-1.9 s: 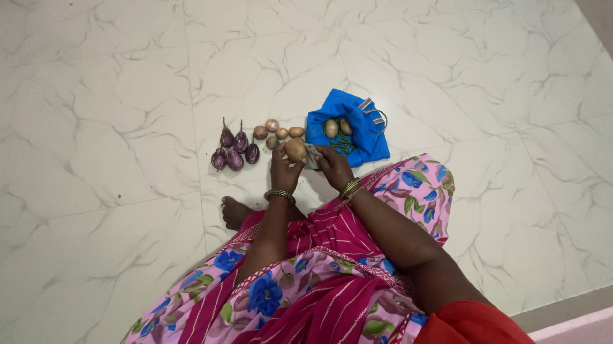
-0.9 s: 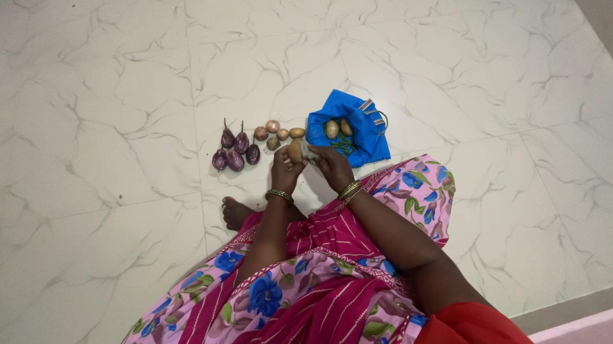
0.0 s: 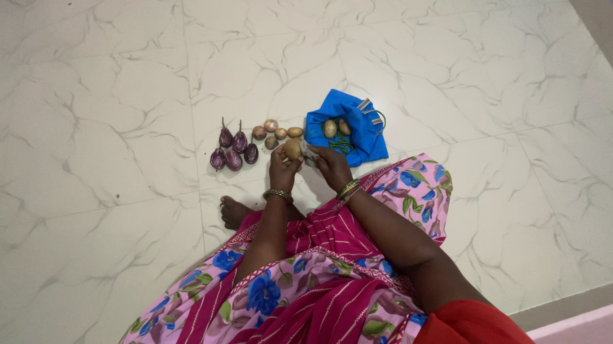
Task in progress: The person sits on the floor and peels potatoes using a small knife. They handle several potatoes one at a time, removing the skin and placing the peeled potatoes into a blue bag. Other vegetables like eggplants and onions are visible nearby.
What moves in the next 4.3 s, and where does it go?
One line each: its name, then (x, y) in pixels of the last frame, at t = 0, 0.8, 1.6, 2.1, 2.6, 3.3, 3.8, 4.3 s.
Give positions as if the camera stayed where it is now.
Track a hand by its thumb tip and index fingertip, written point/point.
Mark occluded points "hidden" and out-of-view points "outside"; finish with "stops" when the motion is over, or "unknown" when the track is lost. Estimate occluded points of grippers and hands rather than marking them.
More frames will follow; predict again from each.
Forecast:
brown potato: (292, 149) (300, 149) (311, 158) (292, 148) (307, 157) (299, 153) (301, 154) (307, 157)
left hand: (301, 159)/(287, 145) (307, 160)/(294, 143) (317, 170)/(303, 149) (300, 158)/(283, 143) (313, 171)/(297, 149) (309, 167)/(292, 150) (310, 164)/(294, 147) (314, 168)/(301, 151)

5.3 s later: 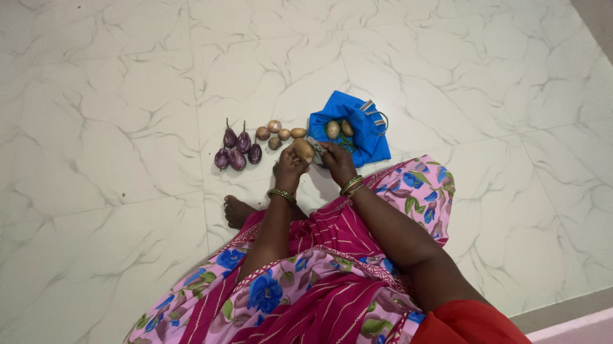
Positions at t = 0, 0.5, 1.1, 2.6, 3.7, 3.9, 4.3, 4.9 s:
brown potato: (303, 149) (311, 156) (297, 150) (302, 149) (301, 152) (295, 152) (301, 154) (319, 130)
small grey cloth: (316, 150) (314, 145) (306, 151) (317, 151) (316, 154) (311, 155) (309, 148) (322, 119)
left hand: (309, 159)/(298, 145) (316, 167)/(306, 150) (305, 161)/(293, 147) (308, 160)/(299, 148) (308, 162)/(295, 149) (303, 160)/(290, 148) (310, 162)/(295, 148) (318, 174)/(306, 157)
right hand: (324, 154)/(318, 144) (325, 154)/(317, 141) (317, 161)/(309, 148) (322, 156)/(317, 146) (322, 157)/(316, 150) (319, 160)/(313, 149) (307, 162)/(310, 141) (316, 137)/(321, 120)

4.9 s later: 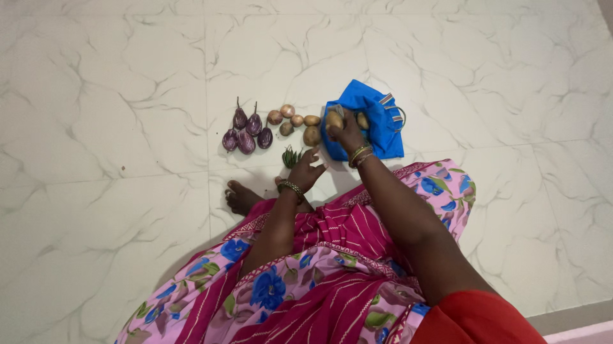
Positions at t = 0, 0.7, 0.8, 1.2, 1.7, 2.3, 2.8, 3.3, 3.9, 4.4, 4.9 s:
brown potato: (334, 121) (318, 105) (317, 103) (316, 102) (323, 108) (319, 123) stops
small grey cloth: (336, 110) (318, 95) (316, 93) (316, 92) (322, 99) (327, 102) (366, 103) (363, 112) (359, 122) (352, 121) (347, 127)
left hand: (326, 166)/(316, 148) (316, 158)/(305, 147) stops
right hand: (328, 128)/(335, 110) (312, 112)/(319, 91) (314, 109)/(318, 91) (313, 106)/(314, 97) (320, 108)/(318, 101) (331, 100)/(328, 93) (366, 101)/(367, 96) (361, 133)/(368, 130) (358, 121)/(362, 116) (350, 130)/(349, 116) (345, 135)/(344, 124)

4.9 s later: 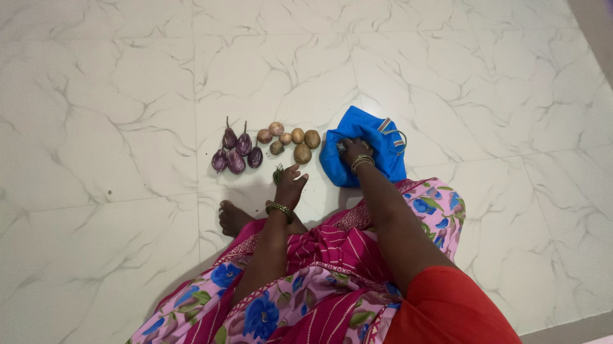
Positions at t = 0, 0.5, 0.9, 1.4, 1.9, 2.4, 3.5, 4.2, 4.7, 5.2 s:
pale oblong potato: (343, 146) (364, 144) (331, 176) (311, 176) (311, 172) (308, 172) (318, 181) (305, 175) (321, 183) (303, 169)
small grey cloth: (341, 144) (366, 133) (330, 160) (326, 160) (323, 163) (315, 169) (321, 163) (306, 176) (319, 163) (314, 172)
left hand: (307, 176)/(297, 166) (304, 175)/(295, 165) (314, 176)/(306, 168) (311, 173)/(303, 161) (306, 172)/(301, 159) (304, 173)/(299, 160) (310, 175)/(307, 168) (293, 167)/(296, 164) (309, 176)/(309, 169) (295, 169)/(294, 159)
right hand: (339, 152)/(339, 141) (364, 132)/(360, 132) (335, 166)/(321, 150) (327, 167)/(322, 155) (327, 170)/(323, 158) (324, 178)/(316, 164) (329, 171)/(324, 158) (318, 187)/(307, 173) (327, 172)/(321, 159) (321, 178)/(316, 165)

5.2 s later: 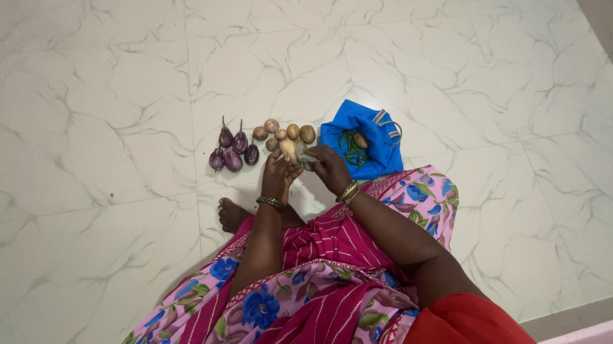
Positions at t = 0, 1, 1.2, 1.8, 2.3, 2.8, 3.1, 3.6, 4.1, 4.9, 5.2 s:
pale oblong potato: (288, 150) (292, 152) (291, 154) (307, 160) (300, 166) (304, 167) (307, 164) (306, 162) (290, 154) stops
small grey cloth: (306, 158) (310, 157) (303, 157) (316, 149) (306, 156) (305, 159) (312, 152) (313, 150) (299, 159) (306, 161) (296, 161)
left hand: (287, 157)/(286, 148) (287, 159)/(289, 151) (289, 161)/(291, 153) (300, 165)/(303, 154) (295, 170)/(299, 161) (304, 169)/(303, 162) (306, 170)/(307, 161) (305, 168)/(306, 161) (291, 162)/(289, 156) (294, 161)/(290, 155) (291, 166)/(289, 157)

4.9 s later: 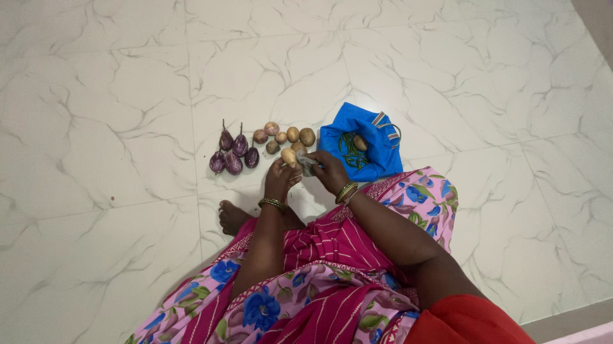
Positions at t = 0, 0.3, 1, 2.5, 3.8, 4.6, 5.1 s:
pale oblong potato: (289, 157) (290, 158) (303, 161) (290, 156) (289, 155) (306, 163) (286, 153)
small grey cloth: (306, 163) (296, 164) (312, 154) (307, 164) (307, 163) (312, 153) (303, 163)
left hand: (294, 164)/(290, 158) (291, 169)/(289, 160) (304, 169)/(302, 161) (293, 162)/(293, 158) (292, 162)/(290, 155) (306, 170)/(307, 163) (290, 161)/(288, 154)

